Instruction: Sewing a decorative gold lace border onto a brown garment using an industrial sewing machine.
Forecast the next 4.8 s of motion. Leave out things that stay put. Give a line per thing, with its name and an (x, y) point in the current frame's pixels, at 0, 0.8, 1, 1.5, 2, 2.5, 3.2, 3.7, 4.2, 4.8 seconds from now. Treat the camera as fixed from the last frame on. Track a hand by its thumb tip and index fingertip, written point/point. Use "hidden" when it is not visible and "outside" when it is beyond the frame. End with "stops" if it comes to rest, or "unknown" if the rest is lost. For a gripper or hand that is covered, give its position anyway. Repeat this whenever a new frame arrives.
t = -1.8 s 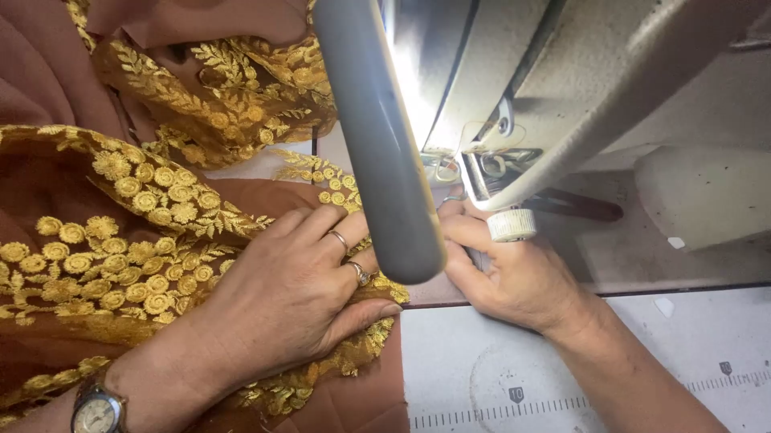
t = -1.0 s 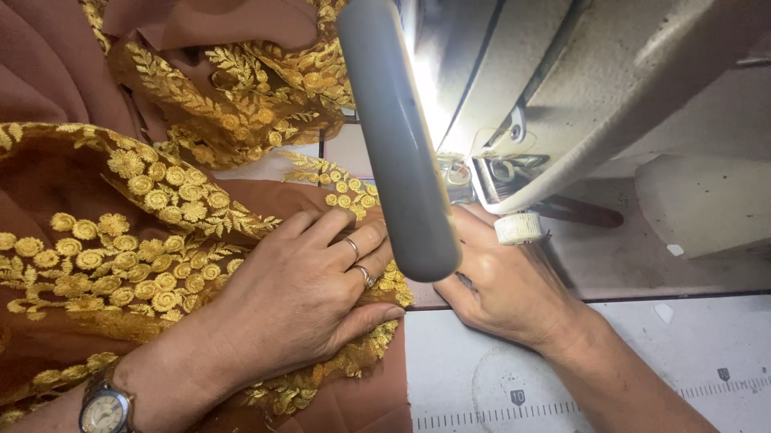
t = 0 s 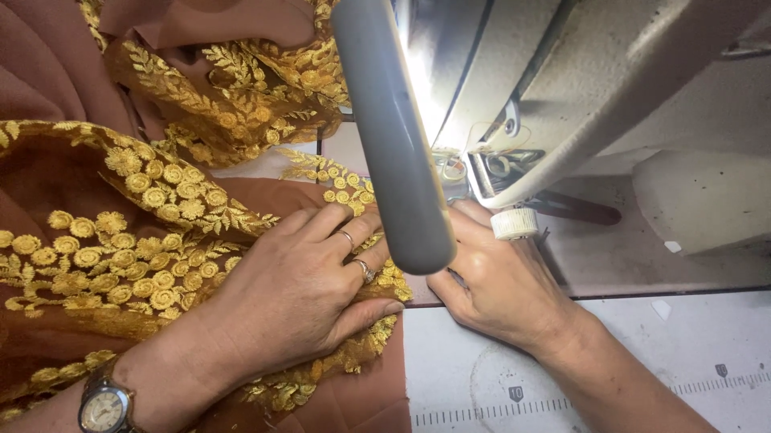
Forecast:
left hand: (400, 308)/(391, 240) (402, 301)/(386, 243) (401, 303)/(383, 249) (400, 299)/(389, 252) (401, 297)/(387, 261) (398, 300)/(382, 259) (398, 300)/(390, 254) (401, 299)/(379, 259) (397, 300)/(380, 256) (400, 298)/(381, 253)
right hand: (432, 253)/(442, 265) (428, 250)/(414, 252) (439, 238)/(422, 241) (445, 244)/(436, 256) (444, 241)/(448, 260) (439, 255)/(450, 275) (441, 248)/(437, 262) (433, 245)/(444, 259) stops

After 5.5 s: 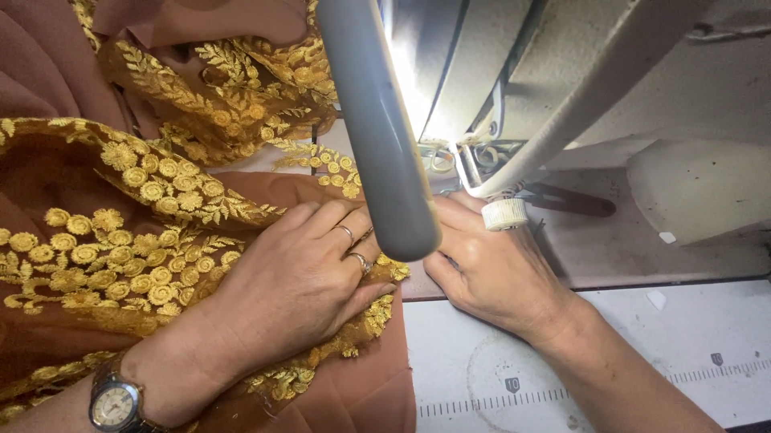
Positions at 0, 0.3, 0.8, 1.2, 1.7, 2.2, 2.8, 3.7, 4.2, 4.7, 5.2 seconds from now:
left hand: (394, 291)/(371, 249) (394, 292)/(373, 250) (393, 292)/(369, 253) (394, 293)/(374, 247) (396, 286)/(377, 231) (396, 296)/(376, 241) (339, 304)/(325, 290) (387, 293)/(355, 274) (391, 290)/(365, 272) (391, 292)/(358, 278) (390, 293)/(380, 255)
right hand: (434, 242)/(417, 248) (431, 242)/(416, 243) (428, 238)/(423, 246) (427, 240)/(425, 247) (425, 234)/(433, 246) (437, 221)/(407, 217) (428, 260)/(402, 253) (407, 277)/(395, 272) (403, 279)/(386, 277) (417, 261)/(438, 276) (419, 242)/(414, 251)

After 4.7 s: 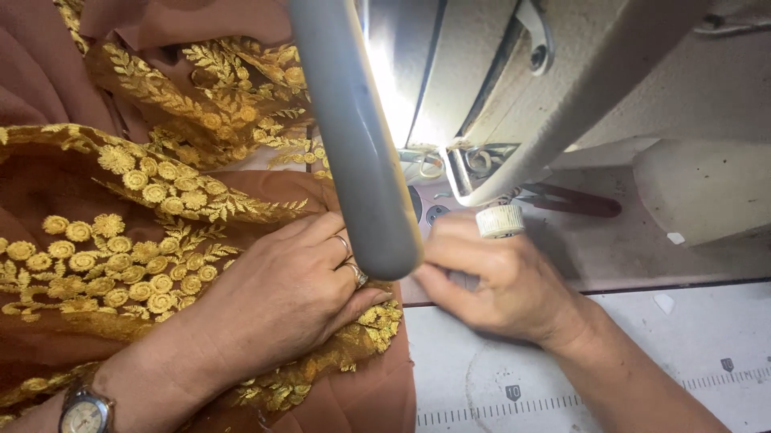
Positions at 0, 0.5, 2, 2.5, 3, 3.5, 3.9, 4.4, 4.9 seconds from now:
gold embroidered lace: (159, 245) (163, 244) (163, 245) (140, 235) (165, 244) (159, 240) (150, 266) (108, 262) (105, 247)
brown garment: (257, 188) (261, 187) (261, 184) (239, 183) (270, 183) (281, 183) (271, 209) (292, 429) (289, 414)
left hand: (390, 294)/(357, 280) (390, 295)/(379, 257) (387, 278)/(384, 234) (350, 260)/(328, 263) (327, 343)/(307, 348) (330, 256)/(325, 269) (296, 361)/(296, 302) (264, 335)/(275, 306) (251, 336)/(268, 306)
right hand: (415, 263)/(437, 278) (418, 244)/(413, 253) (419, 241)/(421, 247) (432, 234)/(425, 247) (435, 275)/(412, 280) (447, 290)/(433, 298) outside outside (412, 347)/(391, 326)

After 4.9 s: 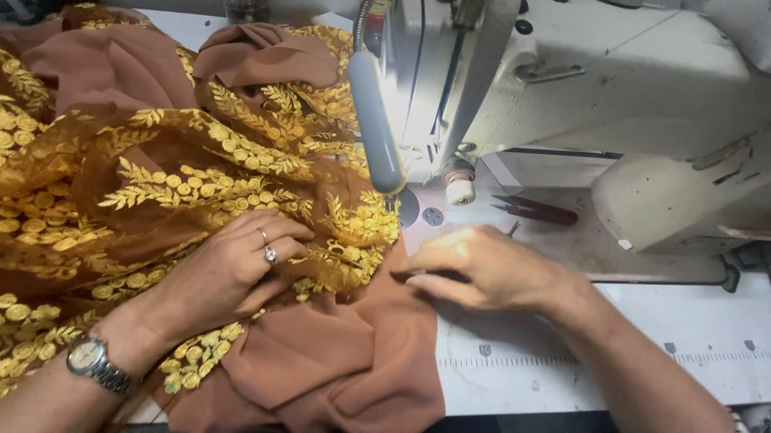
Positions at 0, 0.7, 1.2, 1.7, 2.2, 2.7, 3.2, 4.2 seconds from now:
gold embroidered lace: (211, 198) (258, 199) (258, 197) (257, 191) (260, 191) (258, 189) (221, 184) (260, 196)
brown garment: (319, 331) (312, 189) (315, 189) (311, 186) (311, 185) (309, 183) (312, 232) (314, 185)
left hand: (294, 278)/(309, 255) (389, 312)/(404, 247) (384, 300)/(405, 223) (359, 282)/(397, 234) (354, 268)/(391, 238) (355, 269)/(389, 237) (343, 197)/(330, 180) (384, 238)/(385, 228)
right hand: (412, 283)/(397, 274) (405, 293)/(417, 278) (400, 293)/(418, 280) (392, 293)/(404, 274) (394, 291)/(396, 269) (414, 248)/(400, 238) (414, 253)/(393, 237) (410, 255)/(386, 227)

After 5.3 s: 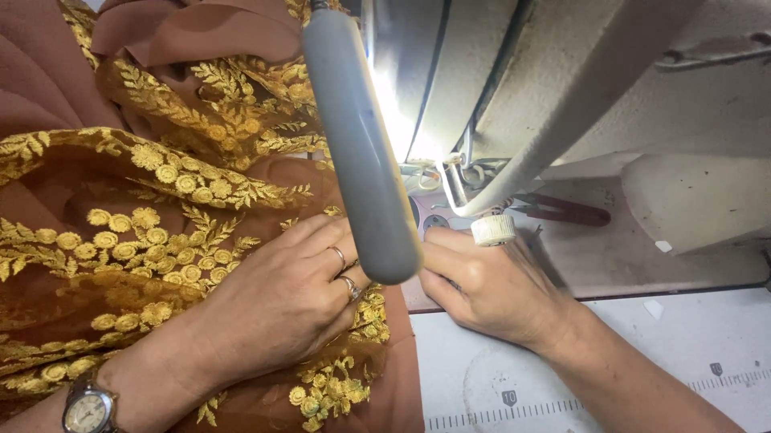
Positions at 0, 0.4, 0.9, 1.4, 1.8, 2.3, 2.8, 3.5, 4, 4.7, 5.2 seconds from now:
left hand: (369, 293)/(364, 279) (354, 300)/(338, 289) (358, 296)/(373, 270) (360, 300)/(343, 290) (357, 298)/(371, 274) (358, 299)/(368, 272) (360, 294)/(379, 259) (358, 295)/(372, 272) (360, 299)/(361, 274) (362, 293)/(362, 266) (360, 293)/(360, 276)
right hand: (429, 258)/(440, 274) (424, 257)/(442, 273) (425, 259)/(424, 268) (426, 261)/(408, 260) (421, 255)/(434, 276) (424, 254)/(434, 275) (426, 253)/(422, 265) (426, 244)/(399, 239) (423, 250)/(432, 272) (426, 253)/(410, 258) (433, 234)/(406, 225)

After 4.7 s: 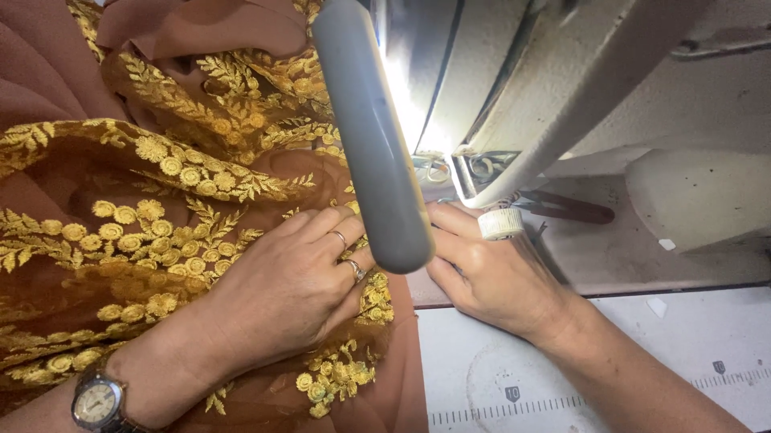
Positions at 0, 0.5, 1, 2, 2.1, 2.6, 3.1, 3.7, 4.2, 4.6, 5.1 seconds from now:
left hand: (365, 287)/(365, 260) (362, 287)/(362, 270) (365, 289)/(355, 273) (371, 272)/(381, 238) (369, 269)/(373, 243) (354, 376)/(335, 319) (417, 306)/(372, 303) (398, 356)/(376, 338) (371, 265)/(349, 253) (352, 260)/(331, 280) (348, 273)/(323, 290)
right hand: (429, 248)/(413, 252) (436, 228)/(409, 219) (427, 249)/(407, 253) (431, 240)/(415, 250) (433, 236)/(403, 225) (433, 293)/(402, 286) (424, 318)/(445, 318) (422, 294)/(405, 257) (416, 308)/(406, 308) (415, 290)/(409, 287) (414, 310)/(411, 309)

